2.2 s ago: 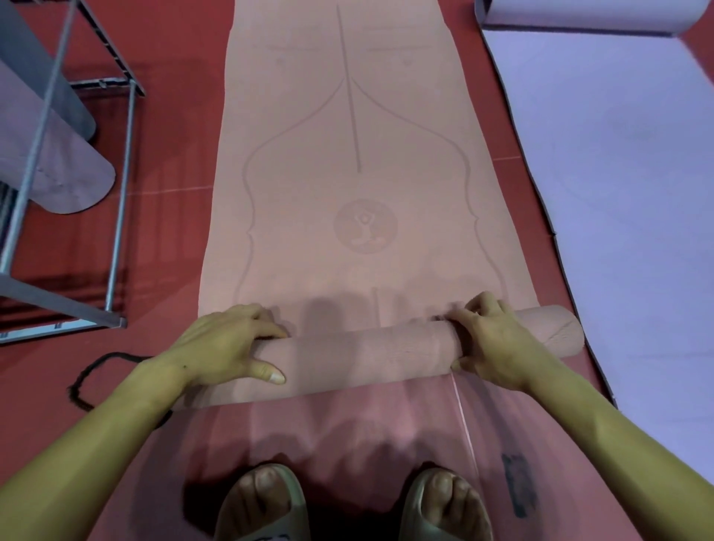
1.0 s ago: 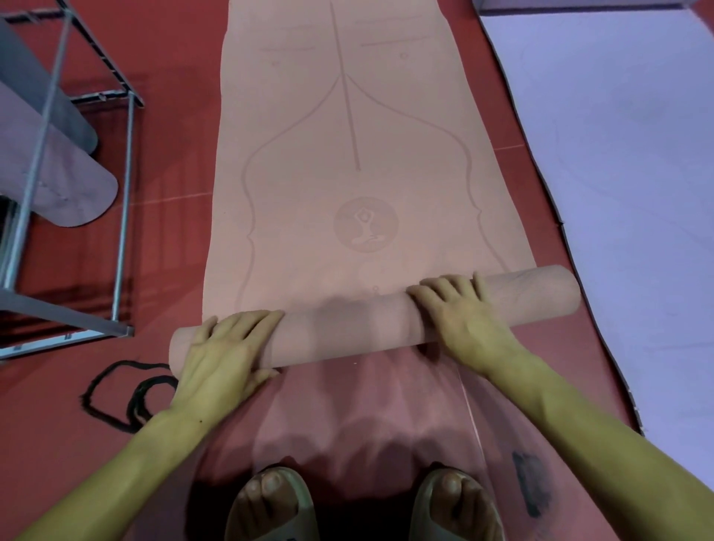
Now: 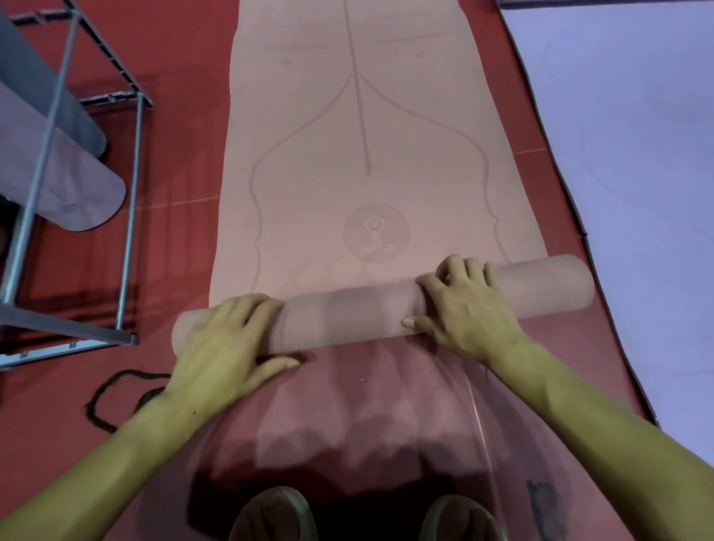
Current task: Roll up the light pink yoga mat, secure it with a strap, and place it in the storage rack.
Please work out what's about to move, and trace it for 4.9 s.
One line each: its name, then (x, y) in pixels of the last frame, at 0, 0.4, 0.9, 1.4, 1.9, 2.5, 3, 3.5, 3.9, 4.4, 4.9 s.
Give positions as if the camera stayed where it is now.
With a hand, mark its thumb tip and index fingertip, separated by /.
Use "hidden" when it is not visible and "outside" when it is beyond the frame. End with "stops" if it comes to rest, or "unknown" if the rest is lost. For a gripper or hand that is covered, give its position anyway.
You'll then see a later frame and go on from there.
light pink yoga mat: (375, 212) (375, 206) (380, 238) (382, 236) (380, 229) (382, 224) (380, 217) (382, 216) (385, 237) (384, 245) (383, 238)
left hand: (295, 356)/(275, 306) (294, 344)/(278, 292) (278, 396)/(292, 351) (281, 376)/(283, 336) (281, 324)/(284, 311) (305, 380)/(283, 316) (295, 355)/(277, 304) (293, 359)/(271, 308) (279, 409)/(284, 351) (286, 387)/(288, 330) (281, 354)/(287, 331)
right hand: (404, 317)/(429, 289) (419, 332)/(421, 272) (431, 387)/(415, 333) (421, 366)/(416, 312) (403, 358)/(417, 308) (405, 348)/(425, 297) (432, 350)/(454, 286) (439, 347)/(449, 291) (437, 405)/(441, 336) (431, 380)/(433, 323) (427, 347)/(435, 308)

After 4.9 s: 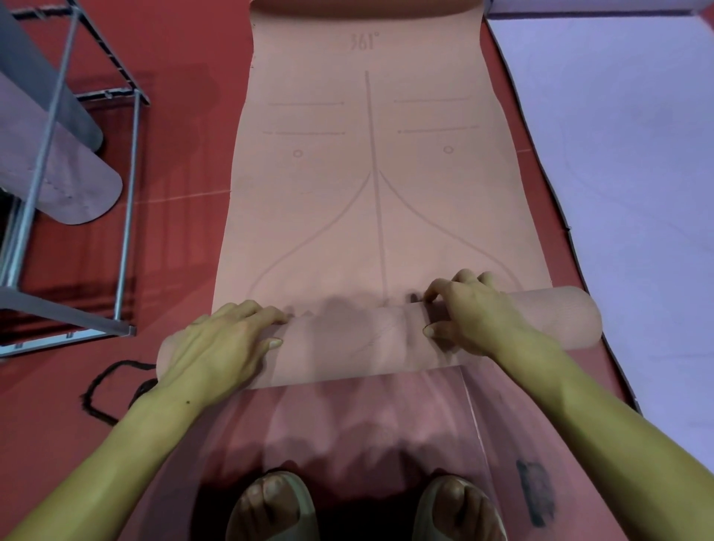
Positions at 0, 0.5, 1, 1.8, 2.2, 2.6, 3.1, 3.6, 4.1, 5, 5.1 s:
light pink yoga mat: (379, 229) (378, 216) (377, 203) (375, 191) (375, 192) (377, 189) (375, 179) (386, 208) (395, 259) (391, 231) (390, 228)
left hand: (281, 340)/(287, 318) (293, 320)/(294, 309) (319, 342)/(298, 293) (306, 295)/(292, 272) (309, 317)/(293, 269) (306, 314)/(296, 265) (305, 310)/(287, 240) (306, 344)/(307, 294) (305, 386)/(314, 340) (325, 351)/(326, 284) (323, 345)/(324, 280)
right hand: (422, 332)/(429, 296) (412, 315)/(425, 297) (392, 337)/(424, 285) (384, 278)/(419, 272) (393, 281)/(411, 257) (388, 279)/(412, 248) (423, 301)/(430, 230) (435, 331)/(430, 271) (444, 371)/(436, 308) (432, 280)/(430, 280) (435, 288)/(439, 274)

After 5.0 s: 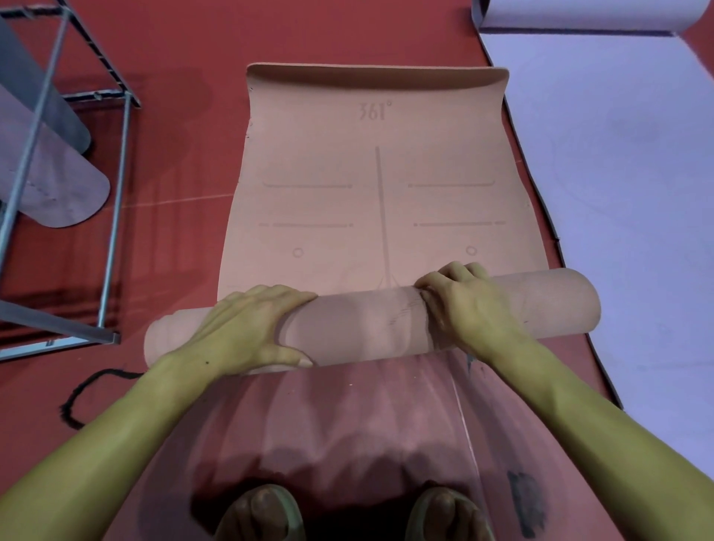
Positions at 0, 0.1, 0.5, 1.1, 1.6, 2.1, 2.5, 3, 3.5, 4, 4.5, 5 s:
light pink yoga mat: (384, 240) (383, 237) (382, 234) (383, 226) (383, 219) (381, 213) (380, 215) (398, 308) (397, 306) (394, 304) (393, 293) (392, 281)
left hand: (316, 361)/(318, 292) (314, 355)/(316, 288) (309, 337)/(282, 282) (290, 352)/(267, 281) (291, 340)/(286, 262) (301, 323)/(291, 247) (305, 322)/(293, 259) (294, 410)/(314, 351) (297, 387)/(310, 329) (306, 387)/(332, 332) (340, 378)/(329, 310) (334, 378)/(325, 293)
right hand: (424, 290)/(422, 289) (427, 298)/(431, 284) (424, 330)/(426, 278) (432, 309)/(445, 256) (424, 318)/(448, 253) (422, 291)/(443, 241) (439, 308)/(441, 232) (458, 408)/(449, 326) (456, 383)/(452, 316) (451, 373)/(446, 312) (443, 331)/(441, 296) (440, 294)/(441, 280)

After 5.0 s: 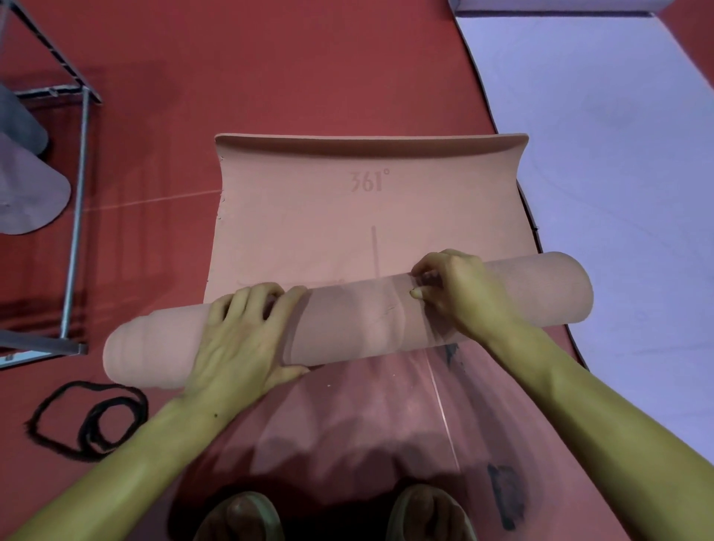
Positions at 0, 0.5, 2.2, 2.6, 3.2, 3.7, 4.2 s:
light pink yoga mat: (365, 279) (364, 267) (378, 332) (367, 322) (354, 298) (350, 275) (349, 250)
left hand: (307, 381)/(295, 295) (306, 342)/(300, 269) unknown
right hand: (415, 291)/(415, 276) (410, 293)/(417, 269) (413, 383)/(415, 304) (405, 351)/(400, 283) (393, 274)/(407, 259) (382, 320)/(411, 241) (380, 253)/(415, 211)

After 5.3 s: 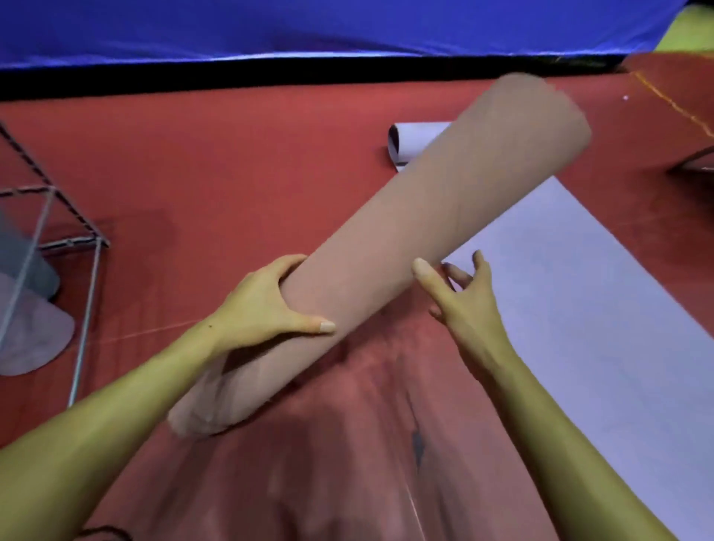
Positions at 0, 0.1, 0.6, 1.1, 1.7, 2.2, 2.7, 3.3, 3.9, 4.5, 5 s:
light pink yoga mat: (374, 257) (386, 196) (176, 334) (61, 469) hidden hidden hidden hidden hidden hidden hidden
left hand: (335, 330)/(317, 259) (346, 316)/(312, 228) unknown
right hand: (412, 265)/(465, 247) (369, 224)/(437, 186) (131, 431)/(270, 171) outside/(246, 195) unknown

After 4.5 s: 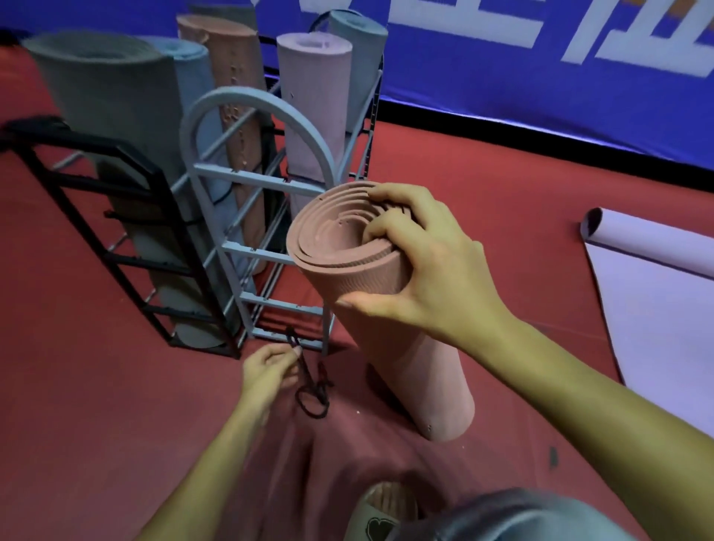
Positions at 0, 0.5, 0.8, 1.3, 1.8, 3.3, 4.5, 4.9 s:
light pink yoga mat: (388, 323) (564, 369) (649, 380) (660, 375) (662, 374) (646, 369) (600, 340) (565, 332)
black elastic strap loop: (303, 368) (541, 290) outside outside outside outside outside (625, 328)
left hand: (299, 353)/(293, 354) (471, 209)/(459, 217) (683, 191)/(662, 190) (682, 257)/(678, 247) (669, 320)/(655, 264) (657, 301)/(624, 263) (611, 295)/(582, 295) (570, 303)/(511, 314)
right hand: (342, 302)/(367, 240) (543, 325)/(586, 269) (645, 337)/(704, 291) (642, 343)/(684, 275) (701, 347)/outside outside (684, 315)/outside (626, 328)/(636, 337)

